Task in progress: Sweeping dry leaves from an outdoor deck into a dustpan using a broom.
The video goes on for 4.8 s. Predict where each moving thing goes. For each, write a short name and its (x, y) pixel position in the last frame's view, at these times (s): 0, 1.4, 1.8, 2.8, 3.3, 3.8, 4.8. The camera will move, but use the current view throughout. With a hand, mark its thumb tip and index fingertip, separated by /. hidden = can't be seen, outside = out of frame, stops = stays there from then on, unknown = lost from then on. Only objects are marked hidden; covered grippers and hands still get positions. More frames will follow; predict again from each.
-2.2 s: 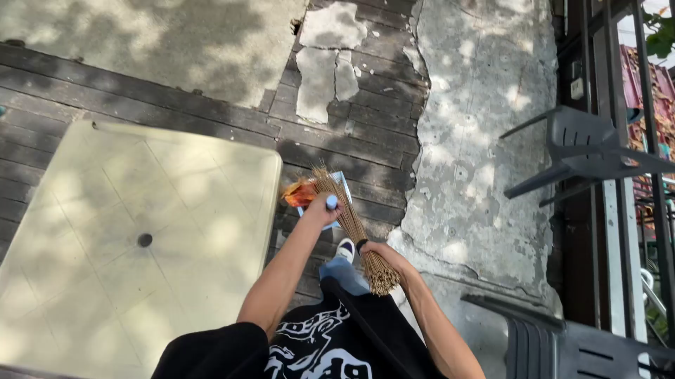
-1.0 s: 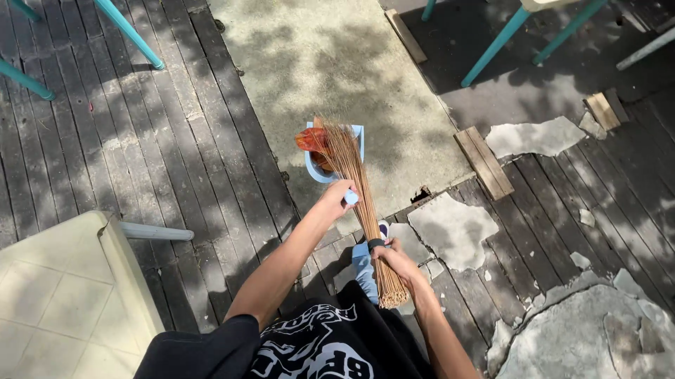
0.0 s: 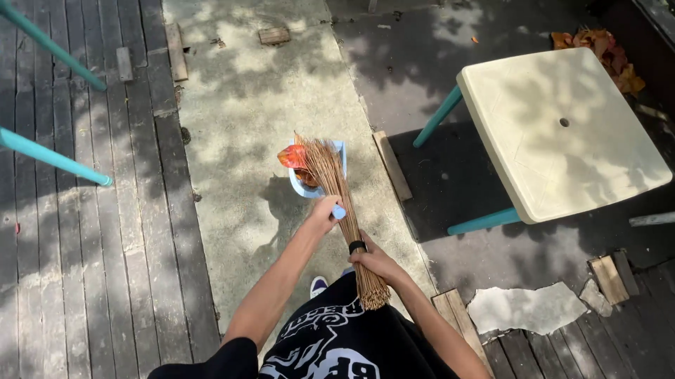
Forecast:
light blue long-handled dustpan: (316, 172) outside outside outside outside outside outside
brown stick broom: (345, 216) outside outside outside outside outside outside
bunch of red and brown dry leaves: (298, 162) outside outside outside outside hidden hidden
left hand: (341, 198)/(339, 202) outside outside outside outside outside outside
right hand: (350, 258)/(360, 228) outside outside outside outside outside outside

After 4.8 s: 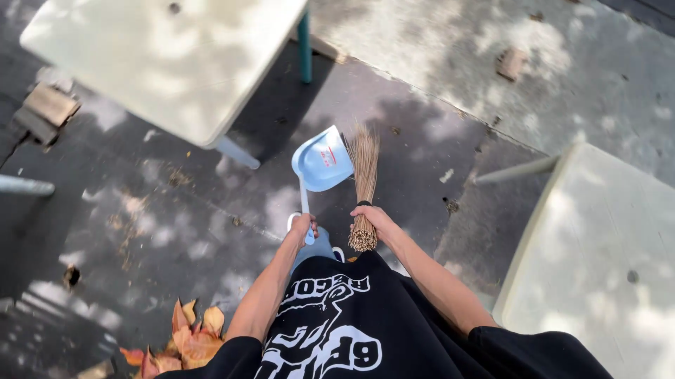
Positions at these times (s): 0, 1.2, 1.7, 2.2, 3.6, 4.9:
light blue long-handled dustpan: (322, 162) outside outside outside outside outside
brown stick broom: (364, 184) outside outside outside outside outside
left hand: (313, 216)/(313, 222) outside outside outside outside outside
right hand: (354, 212)/(355, 213) outside outside outside outside outside

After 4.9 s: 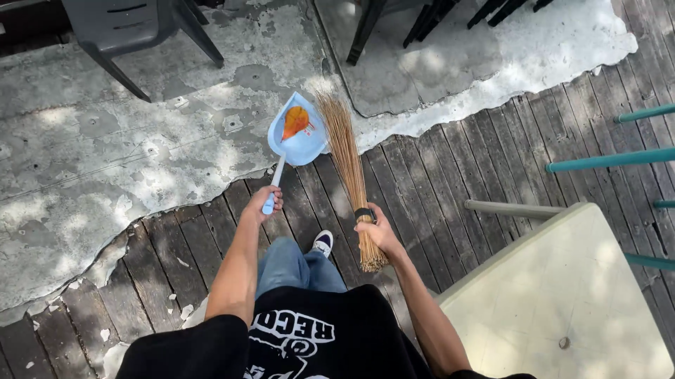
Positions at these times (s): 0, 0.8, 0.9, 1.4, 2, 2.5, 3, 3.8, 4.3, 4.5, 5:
light blue long-handled dustpan: (297, 133) outside outside outside outside outside outside outside outside outside outside
brown stick broom: (352, 181) outside (335, 1) outside outside outside outside outside outside outside outside
yellow-orange pointed leaf: (295, 122) (282, 11) (287, 13) (284, 24) (272, 35) (274, 29) outside (268, 20) (276, 34) (278, 38) (271, 46)
left hand: (281, 191)/(276, 195) (264, 15)/(261, 14) (264, 9)/(264, 9) outside/(263, 3) outside outside outside outside outside outside (246, 10)/(245, 11)
right hand: (357, 228)/(363, 207) (315, 16)/(336, 12) (316, 21)/(338, 10) (328, 22)/(340, 14) (343, 27)/(351, 9) outside outside outside outside (316, 0)/outside outside

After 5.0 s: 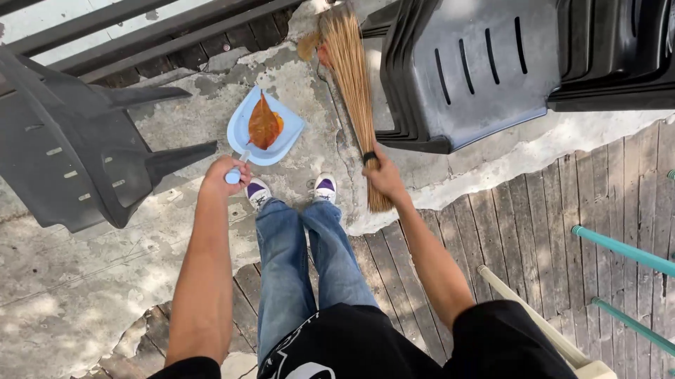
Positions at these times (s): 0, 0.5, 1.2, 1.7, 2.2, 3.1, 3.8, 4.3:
light blue long-handled dustpan: (264, 128) (261, 129) (239, 151) (225, 152) (211, 150) (225, 153) (222, 154) (211, 222)
brown stick broom: (358, 108) (372, 149) (304, 108) (288, 126) (281, 120) (297, 77) (306, 152) (255, 230)
yellow-orange pointed leaf: (276, 124) (274, 124) (249, 143) (235, 146) (222, 142) (230, 142) (225, 142) (207, 208)
large brown leaf: (262, 123) (259, 125) (235, 148) (217, 146) (203, 141) (210, 144) (208, 145) (191, 217)
red-orange leaf: (324, 55) (250, 65) (217, 75) (179, 97) (196, 68) (192, 123) (241, 158) (234, 215)
small tan leaf: (308, 45) (238, 86) (231, 87) (224, 163) (211, 158) (218, 153) (215, 153) (204, 223)
left hand: (244, 163)/(242, 161) (248, 161)/(246, 162) (227, 185)/(226, 185) (231, 168)/(231, 164) (228, 175)/(223, 167) (230, 179)/(228, 175) (241, 216)/(248, 222) (253, 303)/(269, 314)
right hand: (366, 171)/(376, 139) (388, 209)/(394, 171) (342, 157)/(335, 122) (344, 175)/(330, 133) (362, 163)/(341, 113) (362, 112)/(335, 74) (368, 208)/(357, 166) (294, 284)/(302, 265)

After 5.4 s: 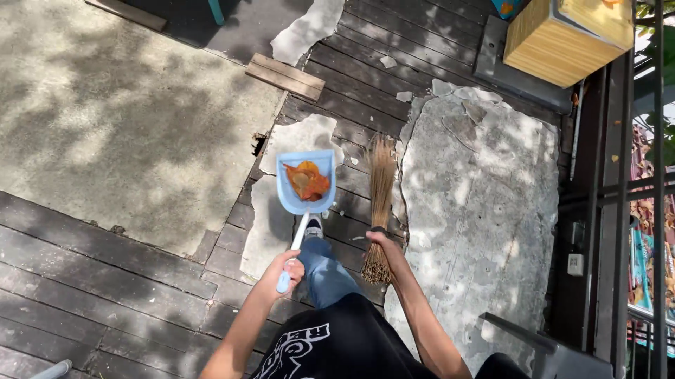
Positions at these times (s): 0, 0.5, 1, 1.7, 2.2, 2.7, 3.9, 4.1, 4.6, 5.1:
light blue long-handled dustpan: (307, 182) (182, 82) (66, 25) outside outside outside outside outside outside outside
brown stick broom: (380, 205) (247, 76) outside outside outside outside outside outside outside outside
yellow-orange pointed leaf: (308, 168) (174, 69) (53, 13) outside outside outside outside outside hidden hidden
large brown leaf: (293, 174) (162, 79) (46, 28) outside outside outside outside outside hidden hidden
red-orange leaf: (313, 186) (202, 97) (103, 47) outside outside outside outside outside outside hidden
small tan leaf: (302, 180) (176, 82) (60, 28) outside outside outside outside outside hidden hidden
left hand: (297, 250)/(287, 262) (222, 137)/(222, 148) (120, 45)/(116, 54) outside outside outside outside outside outside outside
right hand: (372, 230)/(369, 238) (253, 102)/(258, 112) outside outside outside outside outside outside outside outside

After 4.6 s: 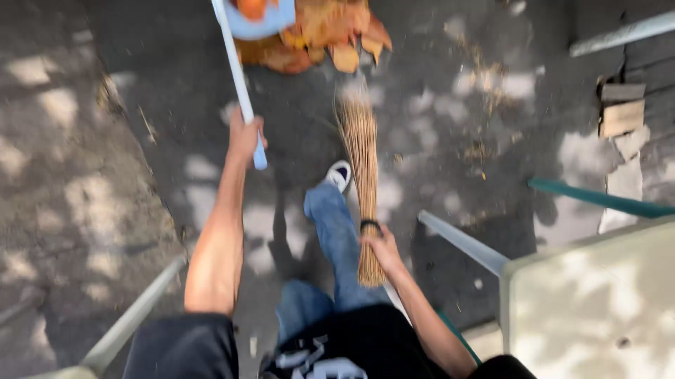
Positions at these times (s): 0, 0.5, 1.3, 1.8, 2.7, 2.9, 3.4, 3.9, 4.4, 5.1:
light blue long-handled dustpan: (256, 15) outside (479, 150) outside outside outside outside outside outside outside
brown stick broom: (364, 184) (404, 138) (327, 122) (275, 365) outside outside outside outside outside outside
left hand: (259, 121)/(255, 117) (238, 103)/(226, 88) (270, 56)/(266, 49) (271, 214)/(280, 198) outside outside outside outside outside outside
right hand: (362, 251)/(369, 234) (393, 190)/(398, 177) (332, 162)/(310, 148) (170, 354)/(178, 335) outside outside outside outside outside outside

